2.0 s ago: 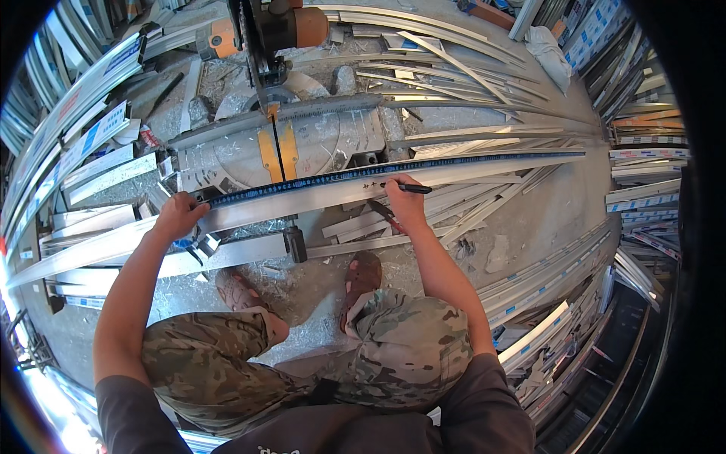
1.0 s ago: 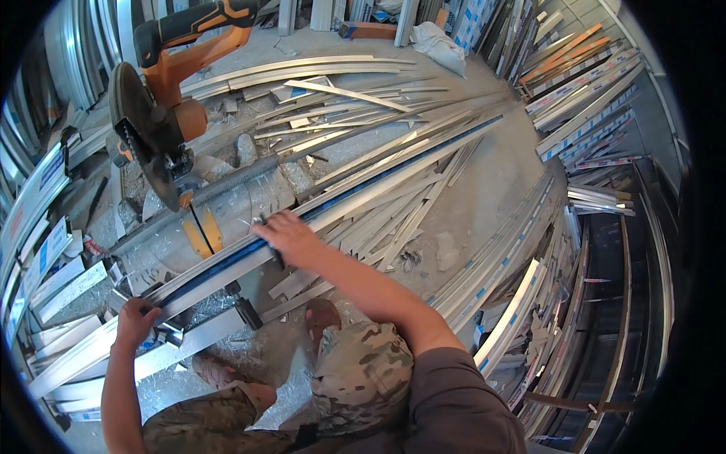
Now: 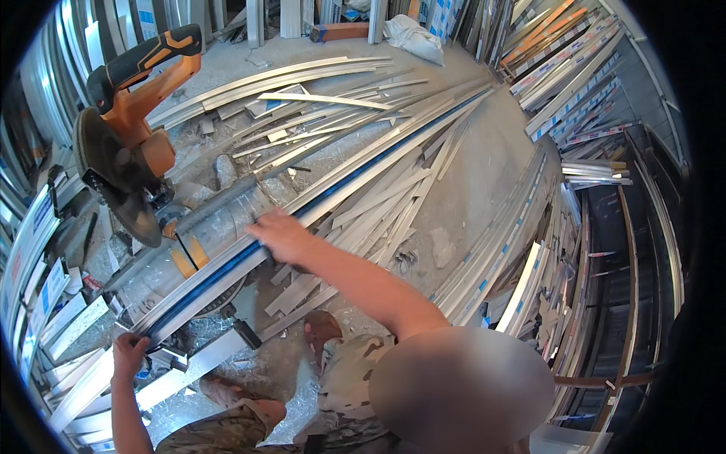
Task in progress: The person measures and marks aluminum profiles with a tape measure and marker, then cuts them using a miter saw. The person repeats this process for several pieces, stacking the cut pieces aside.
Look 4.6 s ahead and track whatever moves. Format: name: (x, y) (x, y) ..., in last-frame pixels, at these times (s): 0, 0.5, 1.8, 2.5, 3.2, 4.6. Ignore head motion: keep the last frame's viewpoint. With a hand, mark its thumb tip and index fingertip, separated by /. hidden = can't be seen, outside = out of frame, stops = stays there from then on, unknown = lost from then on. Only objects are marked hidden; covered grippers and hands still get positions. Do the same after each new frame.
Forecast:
long aluminum profile: (227, 276) (233, 278) (209, 273) (201, 279) (204, 278) (225, 255)
blue tape measure: (142, 369) (140, 373) (152, 351) (157, 348) (152, 351) (175, 418)
black marker: (270, 254) hidden (291, 214) (258, 235) (257, 236) (370, 248)
left hand: (144, 341)/(138, 343) (142, 345)/(137, 348) (152, 314)/(146, 326) (153, 310)/(149, 325) (150, 311)/(147, 326) (174, 377)/(175, 387)
right hand: (272, 242)/(249, 227) (281, 246)/(257, 228) (301, 206)/(299, 185) (259, 230)/(255, 225) (251, 242)/(248, 239) (330, 232)/(306, 239)

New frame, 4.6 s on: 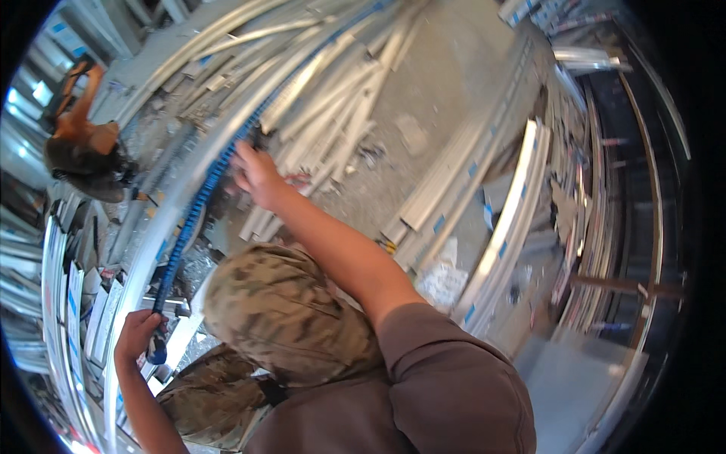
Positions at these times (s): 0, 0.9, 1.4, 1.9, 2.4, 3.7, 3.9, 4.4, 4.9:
long aluminum profile: (187, 187) (187, 187) (187, 187) (169, 206) (149, 220) (172, 171) (176, 176) (169, 175) (157, 207)
blue tape measure: (157, 350) (223, 313) (251, 298) stops
black marker: (256, 138) (326, 200) (345, 217) (330, 219) stops
left hand: (158, 316)/(164, 327) (238, 309)/(227, 297) (225, 260)/(217, 251) (158, 283)/(132, 263) (136, 299)/(112, 283) (141, 288)/(114, 279) (144, 298)/(116, 288) (138, 301)/(112, 293) (148, 280)/(119, 272)
right hand: (240, 142)/(228, 156) (281, 204)/(282, 215) (340, 228)/(346, 231) (257, 136)/(249, 114) (217, 154)/(221, 145) (220, 141)/(225, 130) (220, 152)/(225, 141) (212, 148)/(218, 136) (226, 138)/(232, 127)

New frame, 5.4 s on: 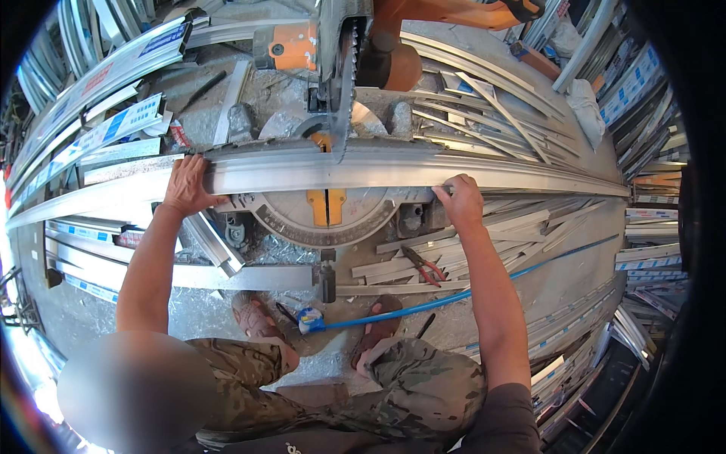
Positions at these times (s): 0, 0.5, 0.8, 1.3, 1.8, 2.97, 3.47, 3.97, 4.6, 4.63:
long aluminum profile: (323, 171) (323, 168) (321, 161) (245, 150) (248, 150) (253, 150) (255, 157) (267, 159) stops
orange and black miter saw head: (354, 51) (354, 51) (357, 62) (336, 148) (325, 153) (333, 163) (347, 109) (361, 124) stops
left hand: (225, 201)/(204, 161) (223, 200)/(203, 163) (221, 198)/(204, 159) (215, 182)/(198, 145) (219, 181)/(200, 145) (221, 183)/(202, 145) (212, 184)/(199, 148) (218, 186)/(205, 146) stops
right hand: (436, 190)/(447, 188) (502, 4)/outside (415, 6)/(462, 82) (396, 231)/(415, 198) (379, 212)/(409, 186) (392, 236)/(416, 210) (373, 205)/(420, 194) (376, 227)/(422, 218) (373, 237)/(416, 226) (372, 237)/(414, 226)

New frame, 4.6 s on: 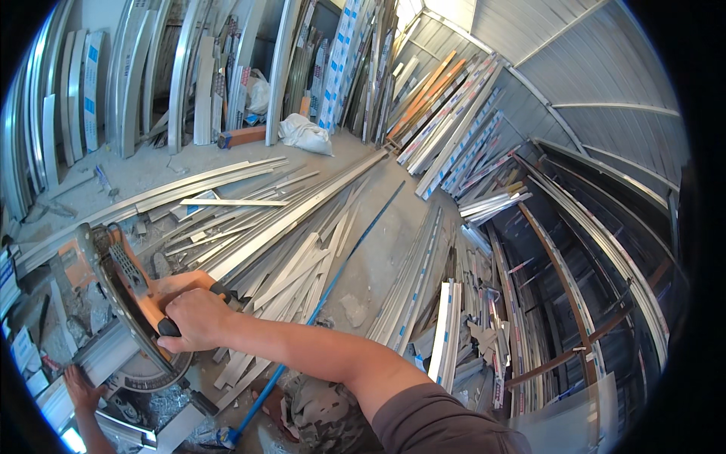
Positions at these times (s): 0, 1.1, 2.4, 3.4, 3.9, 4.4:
long aluminum profile: (111, 350) (112, 351) (109, 352) (61, 389) stops
shorter aluminum profile piece: hidden hidden hidden (242, 255) (333, 282) (361, 292)
orange and black miter saw head: (130, 292) (138, 300) (134, 298) (104, 238) stops
left hand: (101, 393)/(70, 364) (102, 394)/(70, 364) (102, 389)/(74, 363) (153, 416)/(146, 393) (232, 391)/(216, 372) (217, 401)/(209, 392)
right hand: (167, 342)/(187, 322) (175, 351)/(189, 329) (179, 354)/(191, 335) (226, 277)/(228, 283) (274, 314)/(266, 325) (288, 331)/(279, 339)

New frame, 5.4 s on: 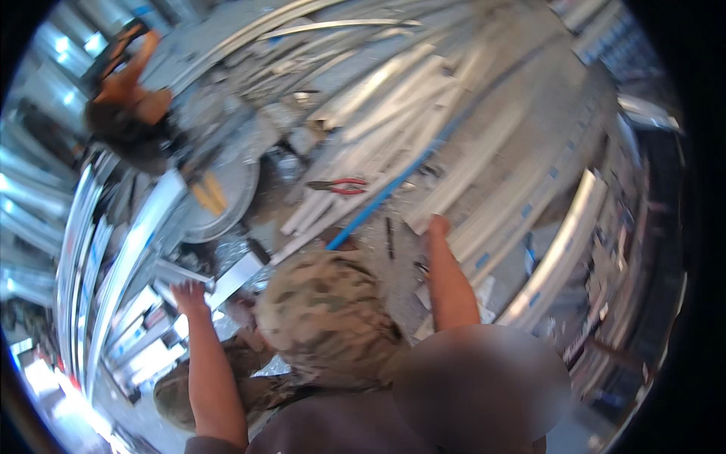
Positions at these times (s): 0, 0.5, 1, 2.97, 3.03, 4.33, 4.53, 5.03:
long aluminum profile: (130, 250) (134, 256) (206, 256) (261, 236) (260, 236) (261, 234) (261, 235) (186, 296)
shorter aluminum profile piece: (476, 176) (474, 149) (533, 159) stops
black marker: (389, 237) (389, 237) (389, 237) (335, 194) (338, 193) (343, 190) (344, 190) (368, 217)
left hand: (175, 280)/(186, 278) (135, 263)/(152, 256) (246, 238)/(266, 230) (233, 263)/(239, 262) (233, 263)/(239, 262) (233, 263)/(239, 262) (232, 263)/(239, 262) (229, 268)/(241, 270)
right hand: (435, 214)/(439, 213) (407, 228)/(407, 226) (294, 216)/(285, 222) (328, 195)/(326, 193) (329, 194)/(328, 193) (334, 191)/(334, 189) (334, 190)/(335, 189) (374, 201)/(369, 197)

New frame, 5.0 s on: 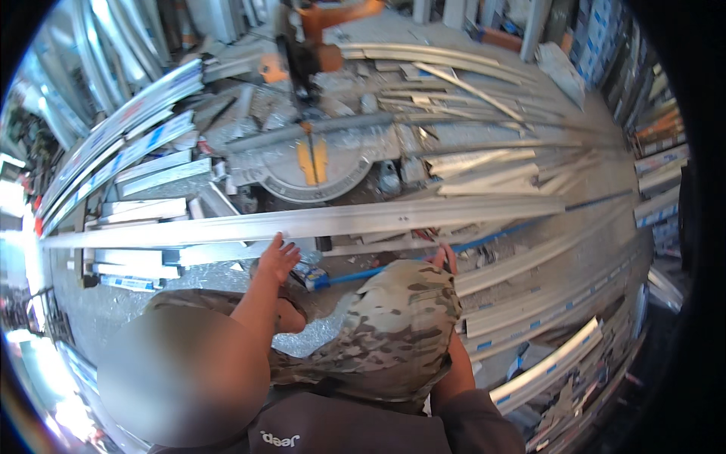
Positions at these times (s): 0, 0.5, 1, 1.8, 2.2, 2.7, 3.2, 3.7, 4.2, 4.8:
left hand: (284, 229)/(287, 237) (167, 184)/(167, 183) (160, 189)/(165, 193) (164, 193)/(156, 199) stops
right hand: (448, 250)/(444, 245) (558, 175)/(549, 180) (535, 145)/(529, 147) (525, 133)/(523, 136) (522, 133)/(520, 134) (519, 131)/(519, 136) (514, 130)/(516, 134) (515, 126)/(515, 134) (516, 126)/(515, 126) (517, 125)/(519, 133)

